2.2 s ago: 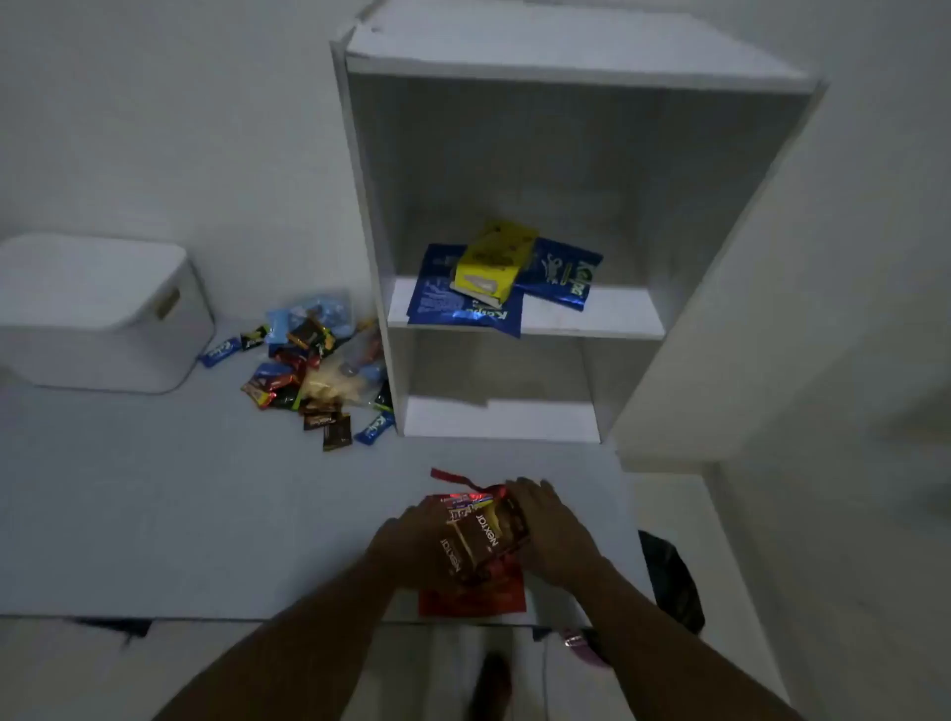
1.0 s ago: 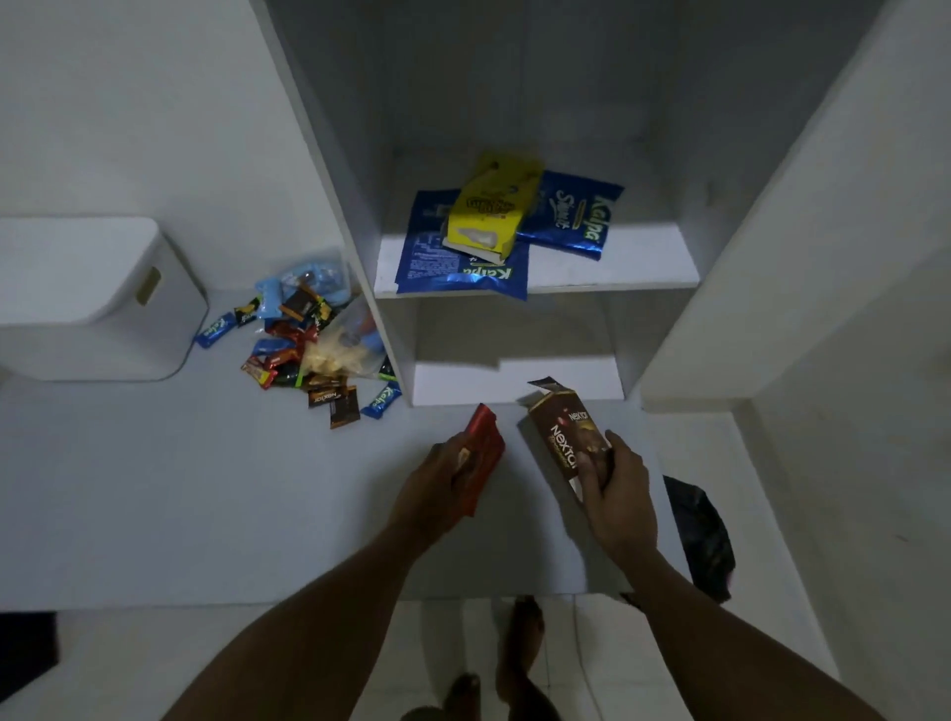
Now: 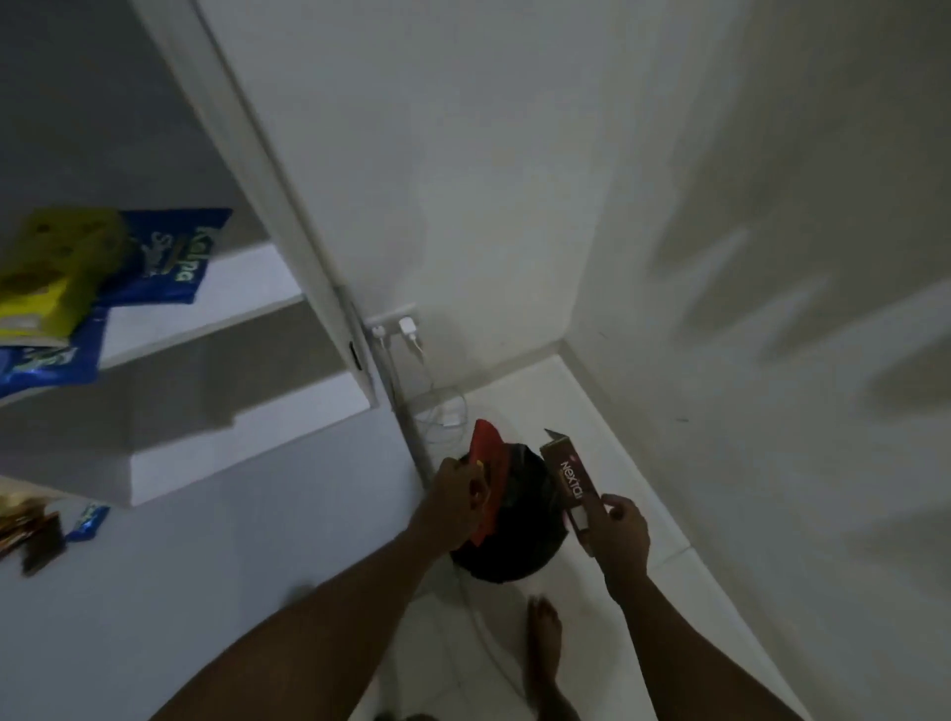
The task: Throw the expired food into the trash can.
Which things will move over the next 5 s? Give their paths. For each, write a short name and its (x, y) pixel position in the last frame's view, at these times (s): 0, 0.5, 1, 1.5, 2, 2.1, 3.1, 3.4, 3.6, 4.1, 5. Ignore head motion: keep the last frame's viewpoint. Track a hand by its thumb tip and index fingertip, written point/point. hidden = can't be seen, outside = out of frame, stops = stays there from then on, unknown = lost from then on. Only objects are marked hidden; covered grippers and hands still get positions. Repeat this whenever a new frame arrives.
red snack packet: (487, 476) (511, 481) (491, 501) (498, 528) stops
brown Nextar box: (572, 482) (563, 493) (527, 493) hidden hidden hidden hidden hidden hidden hidden hidden
yellow snack box: (54, 272) (54, 272) (54, 272) (54, 272) (54, 272) (54, 272) (35, 287) (71, 251) (71, 231) (159, 226) (149, 193)
blue Kalpa snack pouches: (116, 294) (116, 294) (116, 294) (116, 294) (116, 294) (116, 294) (128, 321) (125, 310) (137, 319) (161, 279) (148, 273)
left hand: (477, 501)/(479, 488) (525, 477)/(514, 471) (505, 518)/(490, 494) (508, 493)/(500, 479) (387, 414)/(371, 405) (331, 406)/(316, 398) outside outside outside (76, 323)/(78, 254) outside/(7, 275)
right hand: (585, 497)/(594, 500) (582, 503)/(574, 507) (530, 481)/(529, 500) (534, 477)/(533, 490) (433, 372)/(426, 368) (380, 357)/(372, 347) outside/(10, 235) outside/(66, 259) outside/(66, 212) (106, 213)/(113, 225) (97, 173)/(99, 186)

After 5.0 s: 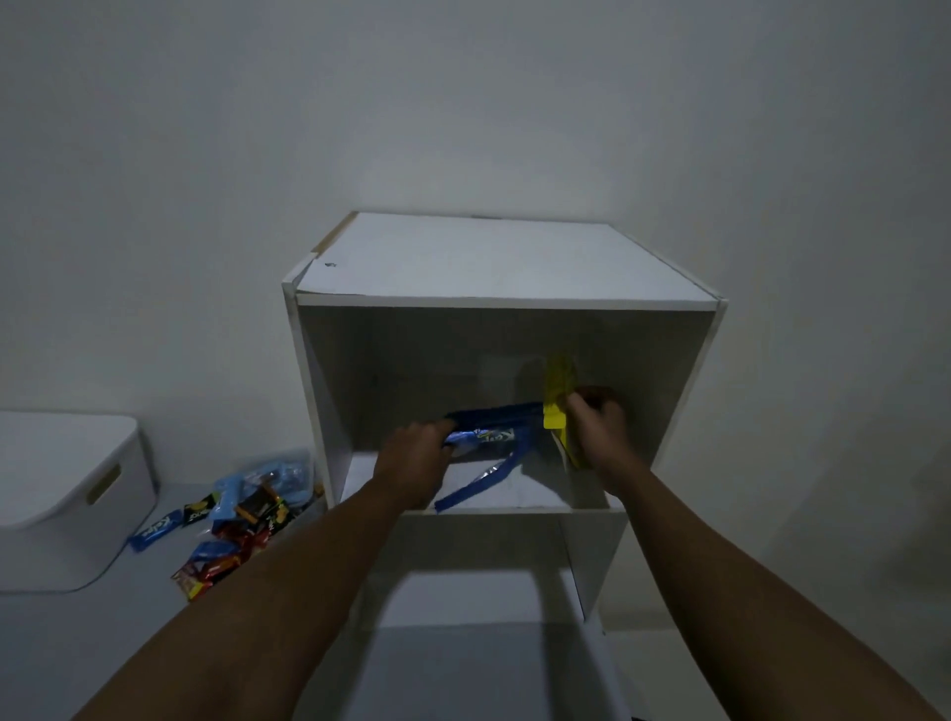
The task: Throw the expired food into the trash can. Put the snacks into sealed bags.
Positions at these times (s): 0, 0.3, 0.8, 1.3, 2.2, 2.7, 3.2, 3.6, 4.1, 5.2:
yellow snack box: (560, 407) (563, 409) (558, 418) (599, 471) outside outside outside outside outside hidden
blue Kalpa snack pouches: (490, 443) (473, 405) (470, 394) (492, 437) (753, 708) outside outside outside outside hidden
left hand: (448, 443)/(457, 430) (439, 415)/(448, 383) (457, 414)/(461, 402) (488, 461)/(490, 442) outside outside outside outside outside (480, 690)/(433, 674)
right hand: (566, 398)/(562, 404) (569, 401)/(570, 399) (558, 411)/(568, 408) (607, 498)/(613, 461) outside outside outside outside outside (530, 632)/(513, 618)

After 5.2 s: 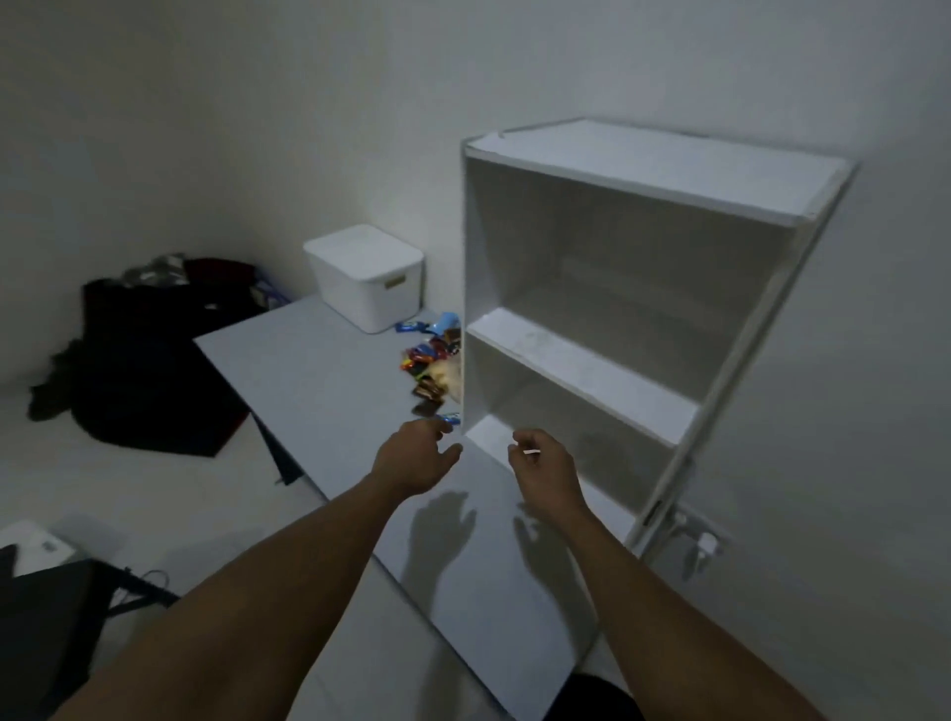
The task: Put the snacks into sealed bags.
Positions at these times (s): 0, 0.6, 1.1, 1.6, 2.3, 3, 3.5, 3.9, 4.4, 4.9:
clear zip bag of yellow snack sticks: (446, 376) (446, 376) (446, 376) (446, 376) (436, 359) (401, 345) (393, 294) (377, 241) (372, 225) (375, 221)
left hand: (461, 444)/(448, 425) (331, 369)/(327, 360) (380, 343)/(380, 338) (431, 369)/(444, 357) (416, 355)/(431, 350) (421, 317)/(426, 322) (407, 259)/(409, 273) (389, 198)/(389, 199) (384, 180)/(384, 179) (387, 174)/(387, 177)
right hand: (512, 445)/(511, 436) (385, 384)/(389, 380) (421, 370)/(414, 374) (436, 389)/(444, 391) (442, 370)/(455, 368) (423, 330)/(430, 319) (424, 265)/(424, 269) (410, 206)/(406, 211) (402, 186)/(400, 189) (397, 180)/(402, 182)

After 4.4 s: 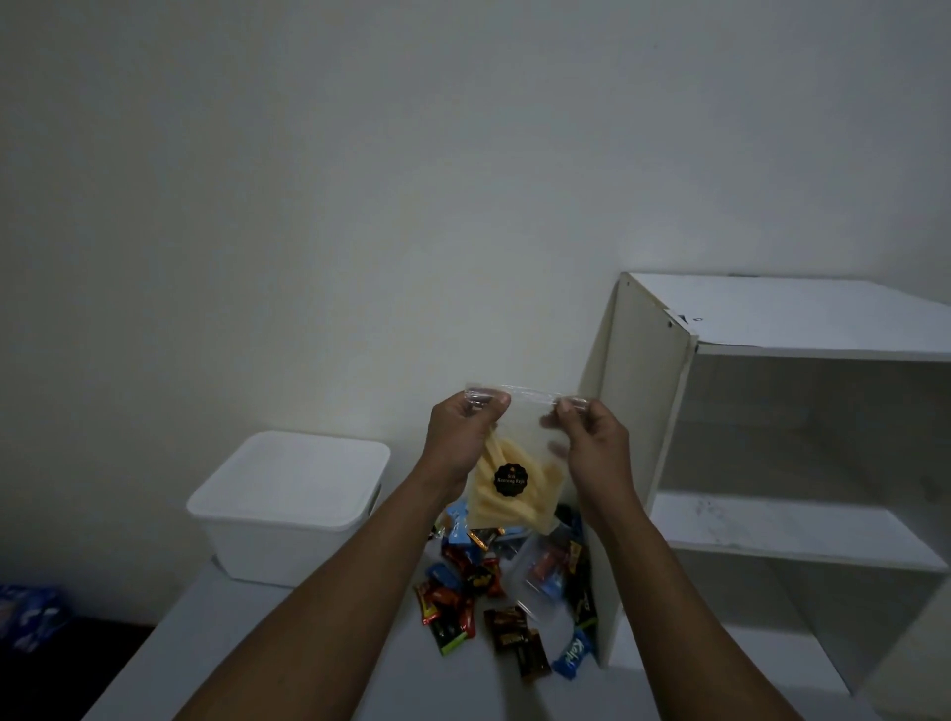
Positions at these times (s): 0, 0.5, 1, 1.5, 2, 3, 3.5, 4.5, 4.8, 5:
clear zip bag of yellow snack sticks: (514, 467) (521, 461) (516, 461) (520, 464) (529, 463) (531, 429) (508, 437) (382, 419) (347, 414) (344, 401)
left hand: (506, 397)/(507, 397) (508, 388)/(509, 392) (506, 385)/(508, 395) (527, 400)/(527, 402) (536, 398)/(536, 400) (511, 348)/(526, 357) (484, 351)/(480, 374) (379, 344)/(386, 357) (333, 337)/(345, 347) (321, 324)/(334, 335)
right hand: (561, 401)/(551, 406) (550, 395)/(550, 395) (544, 401)/(545, 401) (538, 402)/(538, 402) (546, 398)/(541, 399) (580, 355)/(562, 358) (554, 367)/(539, 369) (385, 355)/(387, 351) (348, 349)/(349, 344) (348, 332)/(353, 329)

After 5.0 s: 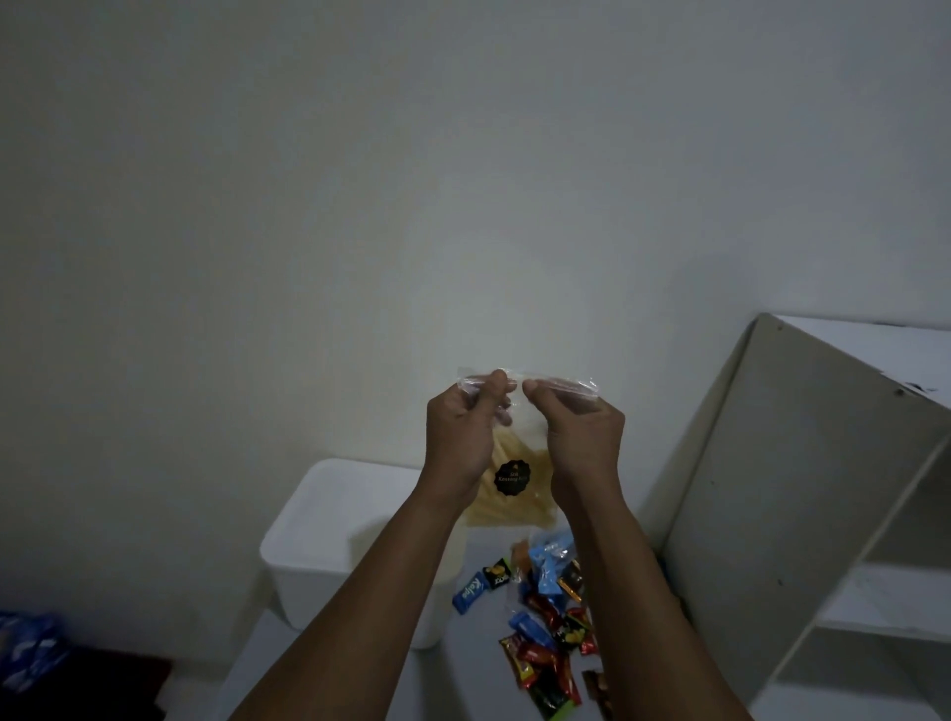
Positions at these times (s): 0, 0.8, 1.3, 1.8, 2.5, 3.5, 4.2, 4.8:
clear zip bag of yellow snack sticks: (513, 462) (496, 451) (508, 452) (518, 449) (517, 459) (513, 499) (490, 522) (510, 546)
left hand: (496, 372)/(513, 386) (499, 372)/(508, 376) (496, 368)/(505, 370) (482, 356)/(485, 371) (527, 375)/(524, 382) (460, 401)/(446, 418) (493, 460)/(490, 454) (518, 503)/(520, 487)
right hand: (531, 384)/(534, 380) (519, 376)/(518, 376) (561, 370)/(557, 369) (584, 371)/(570, 376) (552, 382)/(548, 392) (565, 431)/(544, 428) (516, 515)/(510, 490) (528, 478)/(516, 497)

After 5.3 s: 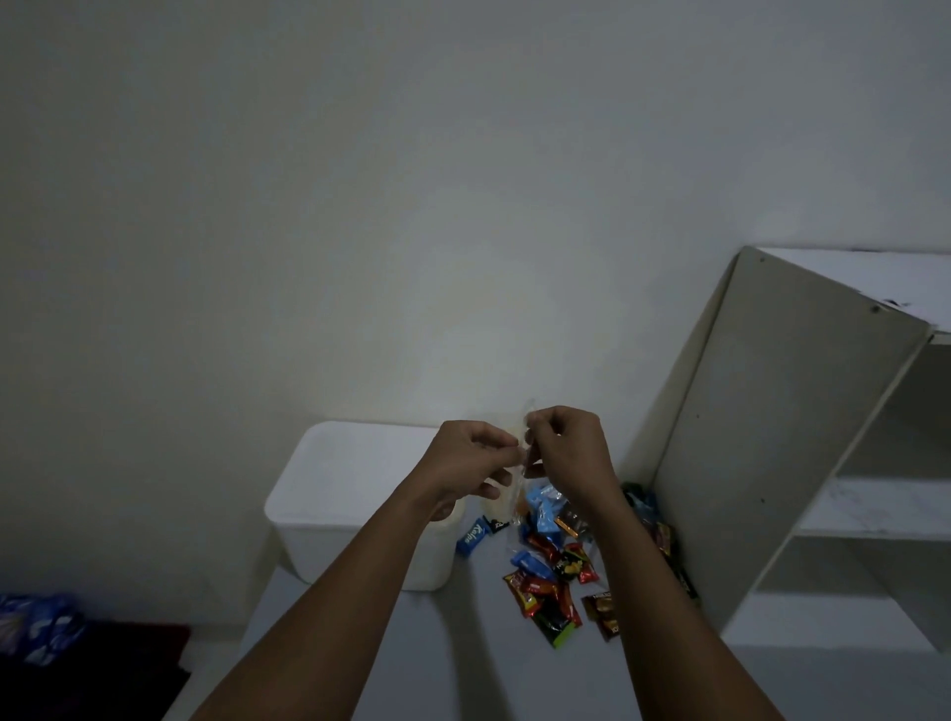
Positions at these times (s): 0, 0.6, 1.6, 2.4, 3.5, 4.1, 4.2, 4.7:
clear zip bag of yellow snack sticks: (517, 482) (512, 460) (507, 448) (498, 568) outside outside stops
left hand: (523, 455)/(517, 447) (507, 425)/(511, 422) (516, 405)/(520, 407) (473, 553)/(475, 555) (470, 656)/(446, 637) (535, 545)/(521, 532) (531, 539)/(524, 529) (519, 536)/(508, 539)
right hand: (536, 415)/(526, 435) (525, 434)/(521, 402) (532, 424)/(523, 427) (546, 516)/(541, 528) (500, 683)/(519, 668) (568, 557)/(565, 557) (558, 557)/(550, 555) (535, 542)/(528, 546)

